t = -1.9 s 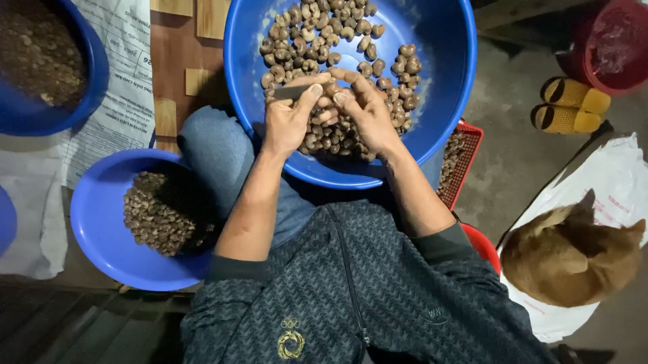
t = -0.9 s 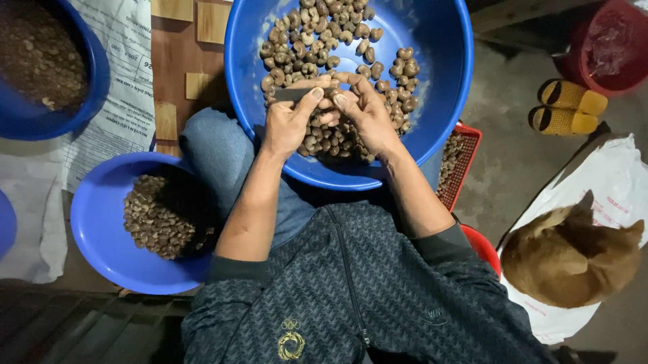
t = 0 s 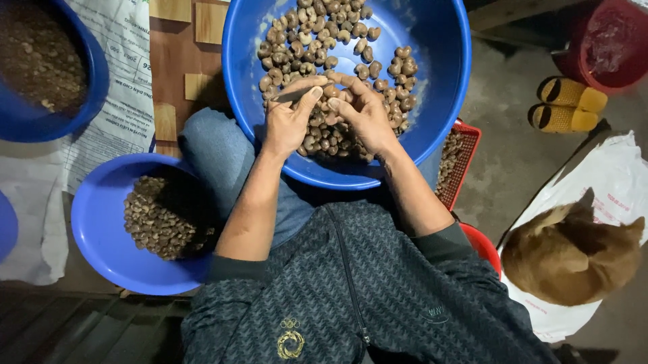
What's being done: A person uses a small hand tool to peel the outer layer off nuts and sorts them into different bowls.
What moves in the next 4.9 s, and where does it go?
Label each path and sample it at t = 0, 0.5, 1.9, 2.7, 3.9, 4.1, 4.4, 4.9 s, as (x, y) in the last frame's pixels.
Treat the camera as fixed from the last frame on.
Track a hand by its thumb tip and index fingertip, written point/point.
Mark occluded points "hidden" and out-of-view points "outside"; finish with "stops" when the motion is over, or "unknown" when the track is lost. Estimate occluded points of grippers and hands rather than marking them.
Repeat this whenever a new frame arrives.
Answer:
right hand: (335, 99)/(333, 75) (333, 100)/(326, 79) (343, 92)/(330, 97) (345, 92)/(334, 95) (338, 96)/(337, 73) (339, 96)/(338, 74) (338, 99)/(336, 75) (334, 103)/(335, 76)

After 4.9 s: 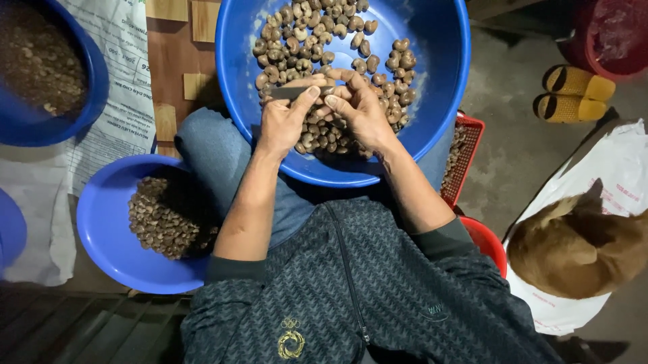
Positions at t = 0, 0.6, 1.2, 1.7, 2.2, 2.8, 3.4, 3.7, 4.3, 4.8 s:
handful of cashew nuts: (330, 90) (326, 91) (329, 93) (326, 93) (326, 95) (328, 92) (328, 89) (330, 92) (479, 112) hidden
right hand: (330, 99)/(330, 72) (328, 101)/(327, 74) (332, 96)/(331, 80) (331, 91)/(322, 85) (330, 95)/(326, 83) (334, 93)/(329, 70) (334, 94)/(328, 70) (334, 94)/(330, 69) (472, 114)/(492, 100) (478, 128)/(496, 120)

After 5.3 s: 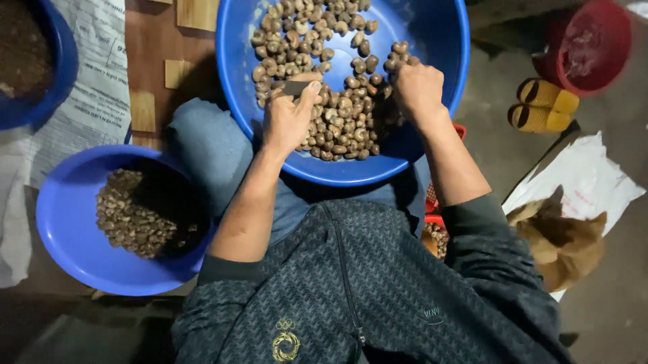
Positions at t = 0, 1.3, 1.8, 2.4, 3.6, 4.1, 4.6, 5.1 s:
handful of cashew nuts: (403, 69) (334, 91) (331, 89) (330, 86) (337, 91) (328, 91) (325, 89) (321, 94)
left hand: (314, 88)/(319, 76) (325, 90)/(332, 81) (324, 85)/(331, 80) (321, 81)/(328, 74) (332, 92)/(334, 87) (319, 85)/(329, 81) (318, 82)/(324, 78) (322, 87)/(325, 82)
right hand: (402, 74)/(406, 71) (340, 89)/(338, 70) (336, 90)/(334, 74) (343, 87)/(333, 74) (330, 97)/(336, 75) (329, 101)/(331, 80) (326, 99)/(328, 79) (323, 103)/(324, 79)

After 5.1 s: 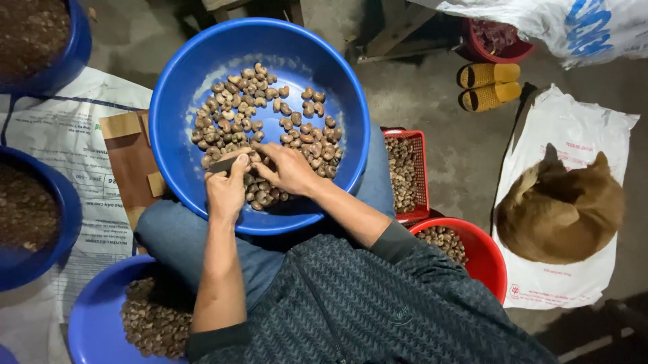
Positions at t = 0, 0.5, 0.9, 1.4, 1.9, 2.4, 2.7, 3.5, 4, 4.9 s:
small dark peeling knife: (226, 164) (222, 163) (217, 167) (219, 165) (220, 165) (220, 165) (219, 166) (207, 170) (201, 172) (213, 171)
left hand: (246, 155)/(248, 151) (240, 154)/(244, 148) (236, 158)/(240, 150) (239, 155)/(241, 147) (244, 153)/(246, 146) (243, 154)/(247, 147) (238, 155)/(242, 147) (226, 159)/(226, 150) (218, 159)/(221, 150) (228, 157)/(234, 146)
right hand: (259, 165)/(255, 146) (260, 161)/(258, 143) (257, 158)/(258, 143) (262, 155)/(258, 142) (263, 155)/(259, 140) (259, 156)/(252, 144) (261, 157)/(251, 145) (398, 156)/(408, 144) (266, 135)/(262, 130) (254, 148)/(244, 143)

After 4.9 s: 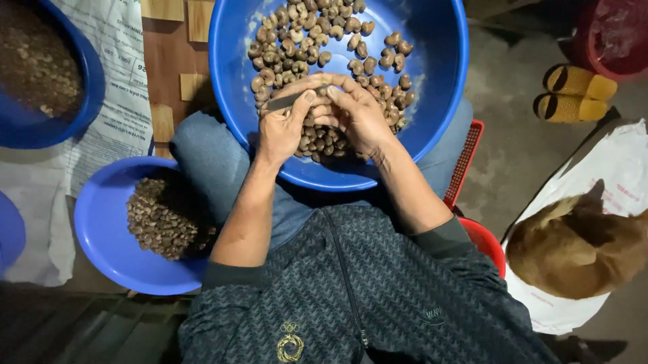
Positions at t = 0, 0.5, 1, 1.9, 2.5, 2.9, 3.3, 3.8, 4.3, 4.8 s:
small dark peeling knife: (287, 101) (280, 98) (281, 99) (282, 96) (254, 82) (256, 84) (261, 82) (265, 84) (283, 98) (286, 93)
handful of cashew nuts: (325, 92) (322, 94) (324, 95) (342, 99) hidden hidden hidden hidden hidden hidden
left hand: (309, 91)/(317, 80) (306, 89)/(316, 79) (310, 90)/(319, 84) (306, 87)/(314, 82) (281, 75)/(285, 61) (278, 78)/(283, 67) (283, 77)/(289, 68) (288, 81)/(293, 71) (310, 93)/(317, 86) (310, 85)/(318, 79)
right hand: (332, 88)/(321, 78) (332, 93)/(322, 79) (332, 95)/(322, 85) (349, 94)/(339, 85) (460, 213)/(460, 217) (473, 203)/(480, 205) (374, 104)/(357, 77) (322, 103)/(322, 82) (319, 94)/(319, 82) (316, 98)/(321, 77)

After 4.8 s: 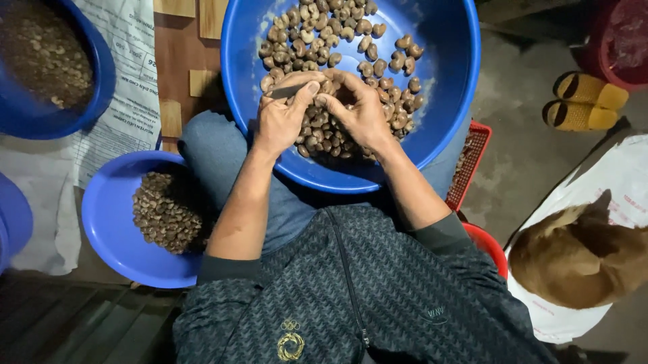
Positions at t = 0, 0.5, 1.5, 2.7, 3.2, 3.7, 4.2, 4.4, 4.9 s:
left hand: (314, 83)/(322, 78) (320, 86)/(325, 80) (320, 87)/(327, 81) (315, 88)/(322, 72) (317, 89)/(323, 73) (310, 85)/(315, 71) (312, 85)/(318, 75) (321, 85)/(327, 78) (306, 81)/(308, 70)
right hand: (320, 97)/(325, 76) (325, 92)/(328, 73) (331, 90)/(325, 76) (334, 86)/(323, 68) (331, 89)/(323, 69) (333, 87)/(320, 71) (324, 99)/(323, 75) (324, 96)/(324, 84) (391, 90)/(399, 65)

